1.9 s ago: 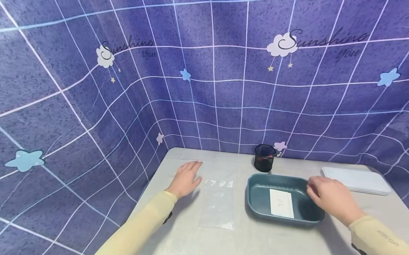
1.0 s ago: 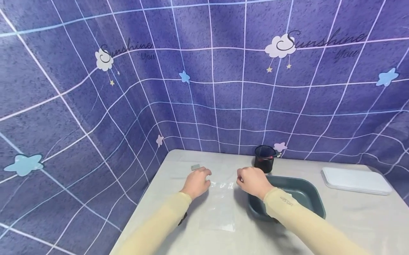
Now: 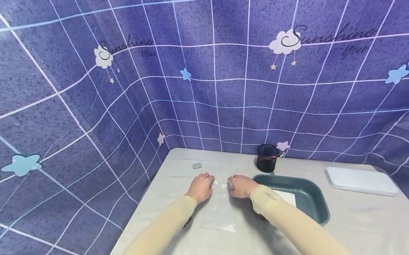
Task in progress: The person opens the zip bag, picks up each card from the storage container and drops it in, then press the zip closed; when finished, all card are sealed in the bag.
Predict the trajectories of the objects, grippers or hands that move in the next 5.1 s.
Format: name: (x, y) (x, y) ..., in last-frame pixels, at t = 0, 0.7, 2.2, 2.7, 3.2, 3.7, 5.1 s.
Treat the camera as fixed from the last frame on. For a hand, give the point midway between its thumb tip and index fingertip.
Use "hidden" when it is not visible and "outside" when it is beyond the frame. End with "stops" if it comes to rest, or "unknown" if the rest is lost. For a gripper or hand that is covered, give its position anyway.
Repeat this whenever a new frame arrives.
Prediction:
clear plastic zip bag: (219, 205) (219, 212) (229, 188) (237, 189) (236, 187) (231, 179) (232, 183)
left hand: (208, 183) (210, 182) (216, 169) (228, 178) (229, 177) (227, 178) (225, 186)
right hand: (226, 187) (228, 188) (239, 183) (241, 184) (237, 185) (229, 181) (233, 186)

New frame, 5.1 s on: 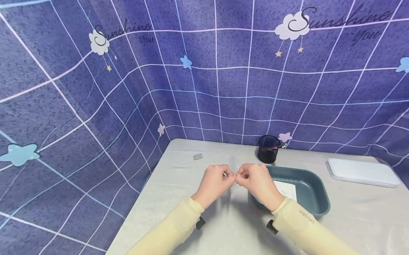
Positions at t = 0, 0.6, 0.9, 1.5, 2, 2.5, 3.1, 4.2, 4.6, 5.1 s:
clear plastic zip bag: (234, 175) (235, 176) (234, 174) (232, 170) (233, 173) (233, 171) (233, 175) (239, 179) stops
left hand: (226, 178) (216, 177) (214, 177) (220, 164) (222, 166) (217, 165) (213, 174) (226, 176) stops
right hand: (234, 178) (246, 176) (250, 175) (241, 173) (237, 172) (242, 170) (246, 173) (246, 176) (247, 177) (265, 169)

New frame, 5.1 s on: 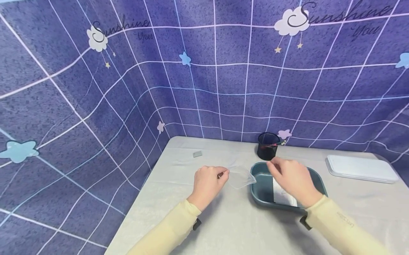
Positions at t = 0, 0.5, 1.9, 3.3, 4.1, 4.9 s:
white paper card with writing: (283, 193) (283, 193) (283, 190) (279, 188) hidden (238, 174)
right hand: (265, 166) (278, 176) (279, 188) (283, 183) (262, 169) (244, 178)

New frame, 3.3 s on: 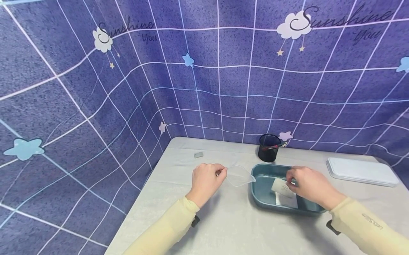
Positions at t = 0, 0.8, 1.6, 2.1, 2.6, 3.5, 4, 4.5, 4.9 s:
white paper card with writing: (282, 187) (259, 169) (243, 172) (237, 171) (234, 173) (237, 175) hidden hidden hidden
right hand: (284, 184) (264, 169) (246, 179) (237, 177) (240, 178) (243, 182) (241, 178) (264, 167) (275, 170)

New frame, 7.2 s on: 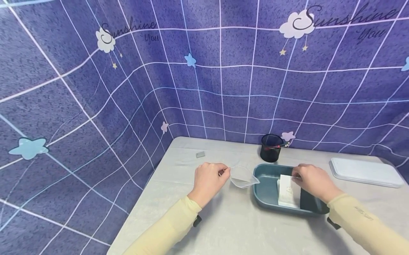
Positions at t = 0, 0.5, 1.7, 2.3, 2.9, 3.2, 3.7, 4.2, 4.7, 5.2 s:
white paper card with writing: (289, 190) (287, 192) (257, 170) (249, 173) (242, 173) (237, 174) (236, 174) (236, 175) (236, 176) hidden
right hand: (289, 179) (288, 187) (262, 174) (258, 177) (248, 178) (240, 178) (240, 178) (244, 179) (241, 180) (241, 178)

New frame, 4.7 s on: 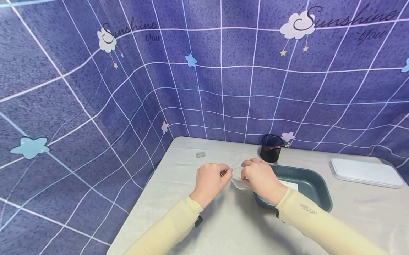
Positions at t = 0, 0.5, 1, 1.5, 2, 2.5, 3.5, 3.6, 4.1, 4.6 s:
white paper card with writing: (291, 186) (291, 186) (291, 186) (291, 186) (291, 186) (291, 186) (290, 190) (291, 189) (293, 189) (287, 176)
right hand: (241, 180) (241, 178) (249, 176) (274, 168) (282, 182) (283, 190) (288, 182) (288, 181) (289, 184) (282, 176)

